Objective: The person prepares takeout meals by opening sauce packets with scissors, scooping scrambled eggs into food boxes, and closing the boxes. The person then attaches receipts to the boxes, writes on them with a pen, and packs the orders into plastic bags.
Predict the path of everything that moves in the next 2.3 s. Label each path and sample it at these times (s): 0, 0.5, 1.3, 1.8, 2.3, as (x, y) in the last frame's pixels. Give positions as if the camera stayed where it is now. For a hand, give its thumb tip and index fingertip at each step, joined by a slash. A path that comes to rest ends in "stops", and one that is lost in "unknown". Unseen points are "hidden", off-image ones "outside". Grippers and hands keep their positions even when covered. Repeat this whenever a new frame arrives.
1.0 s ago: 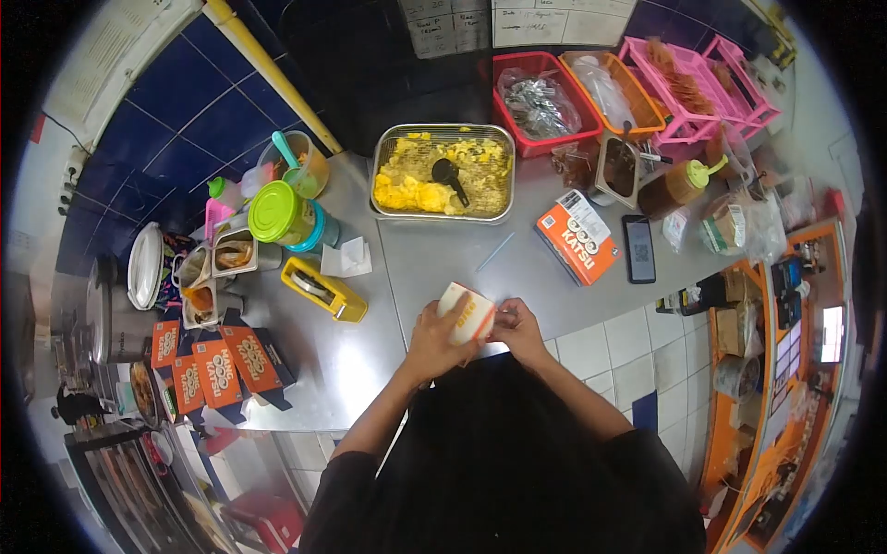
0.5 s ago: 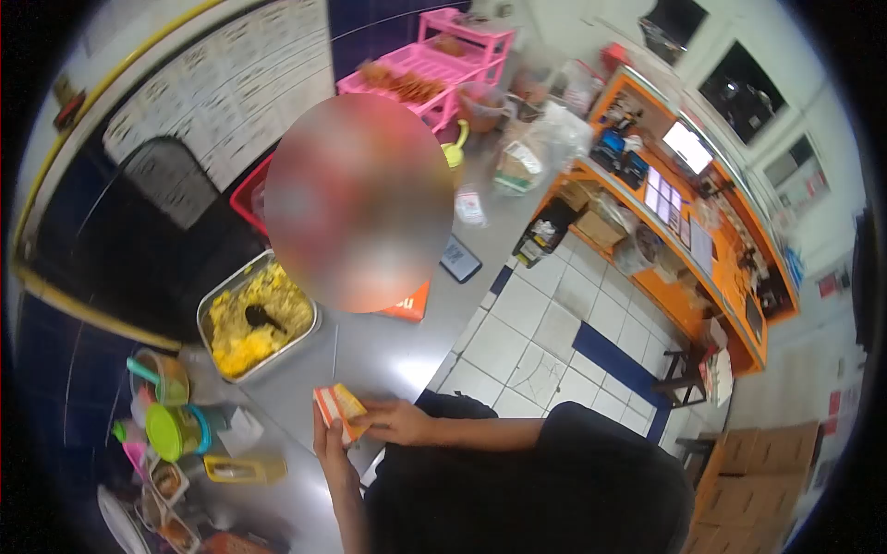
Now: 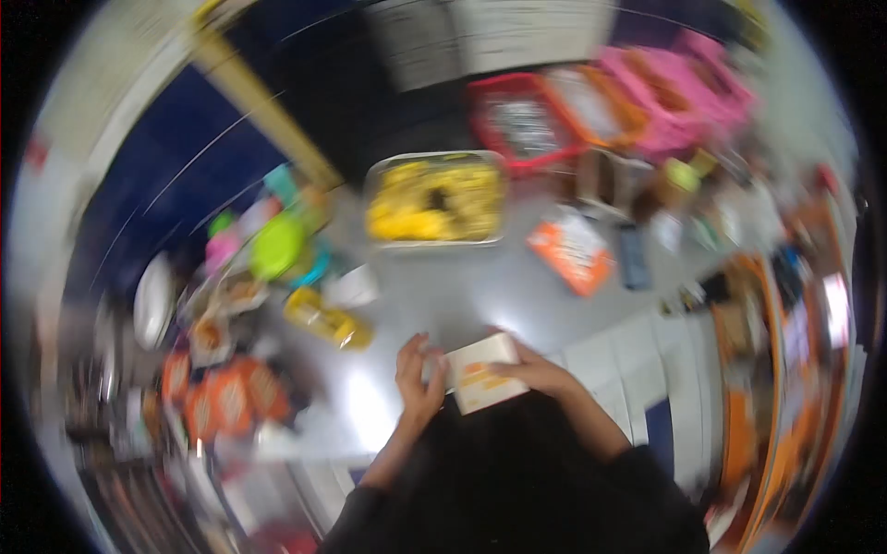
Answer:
small cream food box with orange lettering: (486, 373) (485, 360) (497, 328) (564, 332) (590, 249)
left hand: (450, 364)/(433, 346) (329, 331)/(338, 326) (490, 349)/(476, 355) (554, 314)/(544, 298) (584, 255)/(549, 255)
right hand: (490, 367)/(487, 338) (488, 355)/(488, 322) (517, 323)/(500, 328) (595, 319)/(593, 294) (732, 345)/(734, 332)

